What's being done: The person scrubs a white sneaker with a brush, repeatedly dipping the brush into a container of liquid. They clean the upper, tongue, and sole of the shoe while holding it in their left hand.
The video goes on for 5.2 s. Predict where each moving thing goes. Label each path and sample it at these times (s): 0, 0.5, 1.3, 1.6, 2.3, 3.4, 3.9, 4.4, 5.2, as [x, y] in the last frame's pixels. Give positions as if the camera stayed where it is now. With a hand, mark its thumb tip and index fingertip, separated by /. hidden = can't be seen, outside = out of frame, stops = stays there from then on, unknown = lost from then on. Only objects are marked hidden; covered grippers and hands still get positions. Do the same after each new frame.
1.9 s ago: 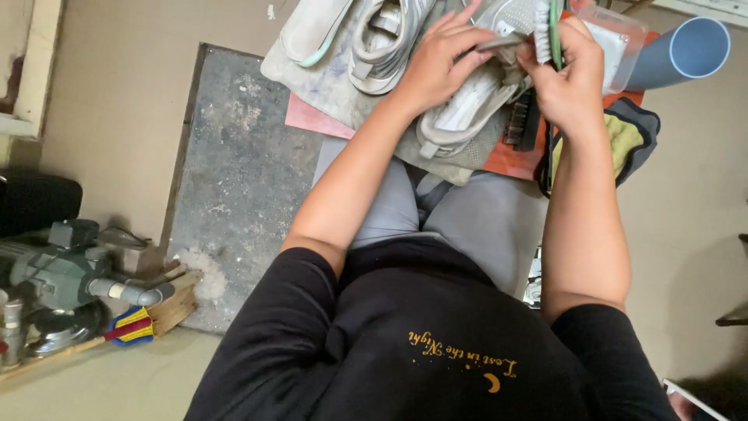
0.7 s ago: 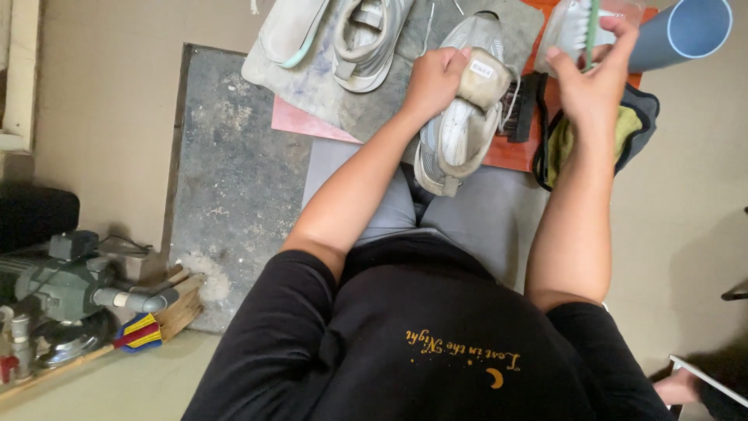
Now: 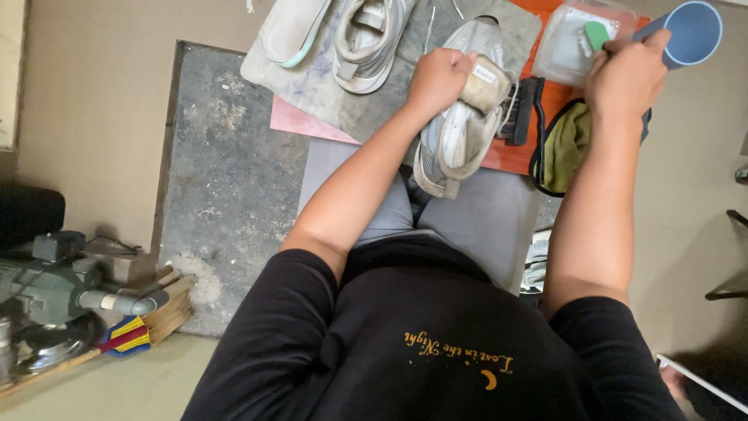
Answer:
green scrub brush: [605, 40] [603, 35] [521, 60] [509, 64] [521, 45] [593, 84] [580, 108] [559, 113] [559, 113]
dark wooden shoe brush: [519, 111] [519, 111] [519, 111] [519, 111] [519, 111] [519, 111] [519, 111] [522, 102] [598, 9]
left hand: [476, 54]/[456, 83] [476, 54]/[452, 78] [478, 54]/[477, 76] [477, 54]/[481, 75] [472, 57]/[480, 56] [485, 109]/[486, 102] [500, 82]/[467, 95] [488, 88]/[488, 84] [494, 68]/[449, 81]
right hand: [607, 55]/[603, 51] [609, 51]/[594, 57] [521, 57]/[531, 56] [482, 71]/[520, 64] [482, 53]/[521, 44] [586, 90]/[606, 90] [566, 129]/[581, 106] [501, 127]/[526, 129] [592, 27]/[628, 12]

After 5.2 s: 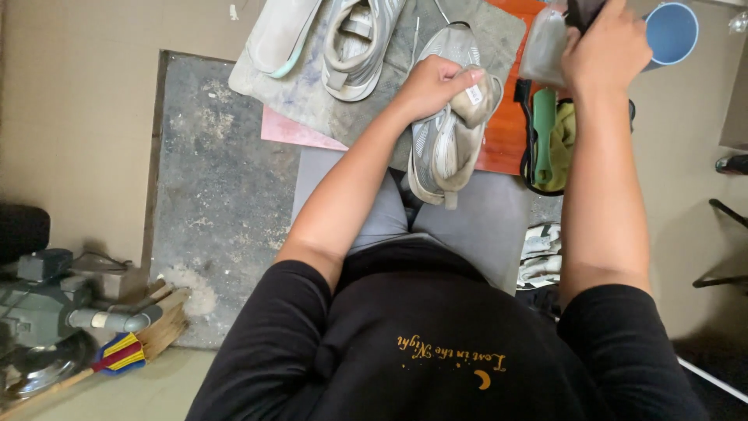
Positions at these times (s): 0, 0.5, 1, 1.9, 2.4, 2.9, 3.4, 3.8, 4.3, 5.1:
dark wooden shoe brush: [582, 14] [565, 26] [582, 37] [470, 96] [457, 111] [455, 116] [489, 88] [455, 137] [532, 78] [488, 78]
left hand: [482, 74]/[439, 88] [478, 71]/[436, 81] [479, 74]/[449, 88] [472, 79]/[458, 78] [477, 74]/[465, 76] [474, 70]/[469, 77] [476, 69]/[470, 81] [475, 65]/[456, 85] [478, 109]/[468, 100] [478, 109]/[465, 103]
right hand: [576, 30]/[610, 15] [548, 39]/[588, 27] [588, 19]/[611, 26] [457, 106]/[482, 81] [437, 129]/[465, 105] [438, 146]/[473, 108] [465, 110]/[502, 86] [431, 159]/[466, 123] [534, 72]/[540, 72] [467, 76]/[502, 79]

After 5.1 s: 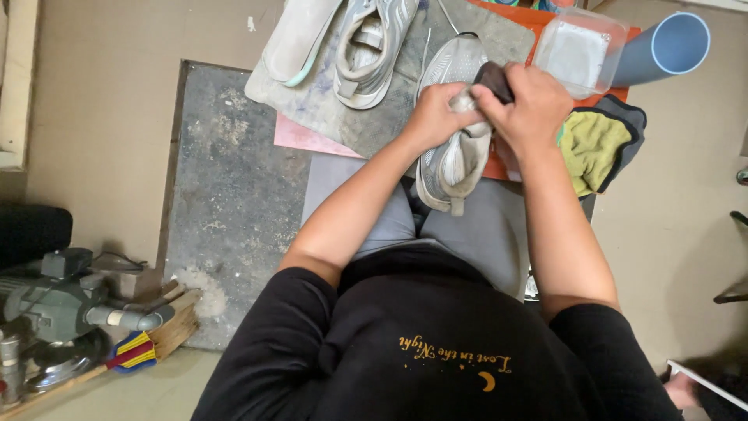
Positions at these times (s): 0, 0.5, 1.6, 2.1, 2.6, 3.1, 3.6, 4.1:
dark wooden shoe brush: [494, 85] [493, 81] [465, 99] [480, 85] [493, 77] [482, 81] [468, 97] [455, 106]
left hand: [485, 116]/[473, 110] [484, 119]/[465, 111] [469, 110]/[472, 101] [481, 117]/[469, 105] [484, 119]/[463, 108] [481, 120]/[467, 104] [468, 115]/[467, 104] [467, 116]/[463, 101]
right hand: [475, 84]/[509, 86] [476, 79]/[509, 73] [450, 108]/[485, 94] [471, 94]/[499, 88] [477, 77]/[515, 84] [464, 82]/[505, 86] [447, 102]/[486, 98] [437, 113]/[467, 98]

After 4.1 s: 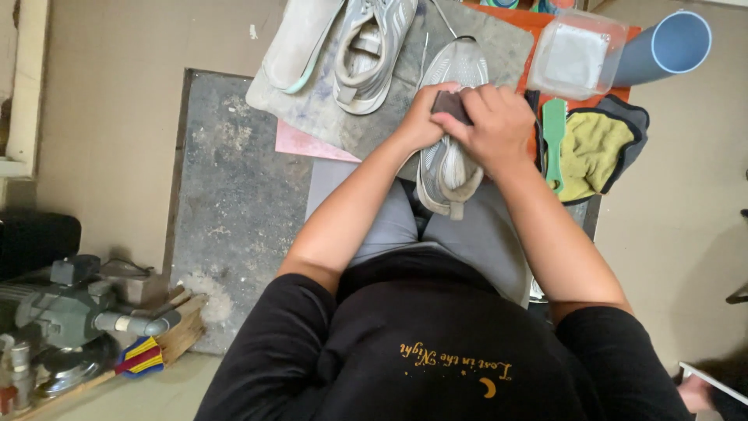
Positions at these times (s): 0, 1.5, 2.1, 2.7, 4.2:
dark wooden shoe brush: [453, 108] [483, 84] [531, 101] [543, 112] [468, 150]
left hand: [466, 118]/[462, 103] [482, 120]/[467, 107] [479, 83]/[449, 110] [462, 79]/[491, 96] [510, 87]/[479, 94]
right hand: [435, 115]/[465, 100] [467, 84]/[499, 88] [562, 83]/[542, 104] [589, 96]/[568, 80] [452, 163]/[470, 139]

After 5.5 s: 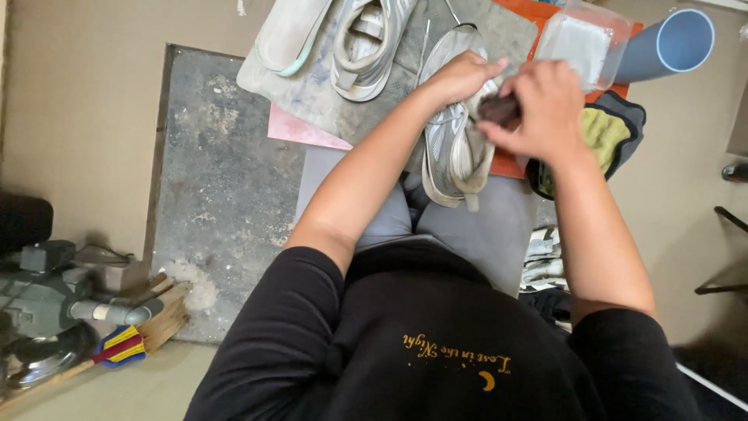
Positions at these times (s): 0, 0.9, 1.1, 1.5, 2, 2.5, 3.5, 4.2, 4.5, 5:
dark wooden shoe brush: [500, 110] [487, 116] [488, 104] [486, 110] [489, 99] [500, 80] [493, 83] [561, 78] [548, 109] [546, 124]
left hand: [510, 61]/[480, 80] [508, 53]/[481, 87] [507, 49]/[481, 86] [505, 50]/[481, 85] [502, 46]/[482, 81] [496, 52]/[496, 79] [473, 19]/[479, 25] [494, 49]/[505, 79] [495, 108]/[484, 102] [506, 67]/[480, 105]
right hand: [481, 125]/[508, 95] [462, 142]/[492, 103] [460, 134]/[491, 97] [460, 138]/[491, 95] [460, 123]/[499, 81] [468, 103]/[513, 61] [467, 99]/[503, 66] [595, 63]/[568, 54] [574, 91]/[537, 94] [564, 107]/[538, 116]

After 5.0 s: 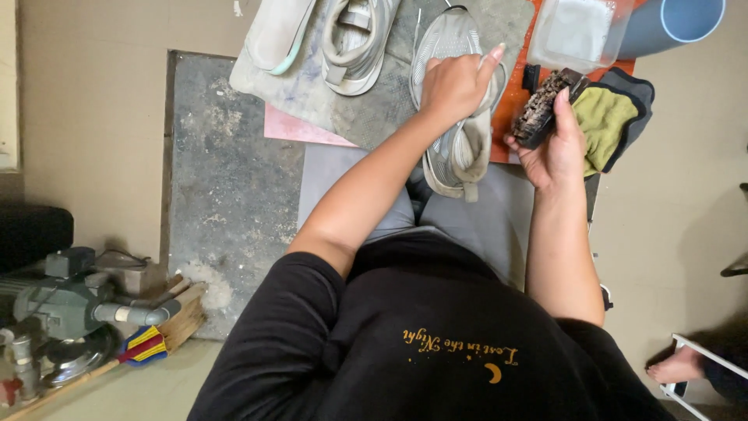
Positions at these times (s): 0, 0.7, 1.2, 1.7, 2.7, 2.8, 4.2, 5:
white-grey sneaker: [456, 105] [461, 108] [459, 112] [459, 109] [447, 119] [447, 122] [467, 91] [495, 118]
dark wooden shoe brush: [546, 108] [539, 90] [538, 94] [549, 77] [529, 76] [518, 86] [523, 96] [630, 1]
left hand: [500, 50]/[477, 92] [496, 69]/[489, 70] [477, 60]/[461, 84] [484, 93]/[489, 85] [475, 100]/[441, 85] [477, 104]/[444, 85] [517, 45]/[477, 49] [483, 86]/[481, 95]
right hand: [563, 89]/[536, 99] [492, 98]/[523, 94] [491, 102]/[523, 96] [503, 84]/[530, 80] [489, 83]/[537, 67] [491, 113]/[536, 67] [494, 123]/[515, 90] [563, 11]/outside

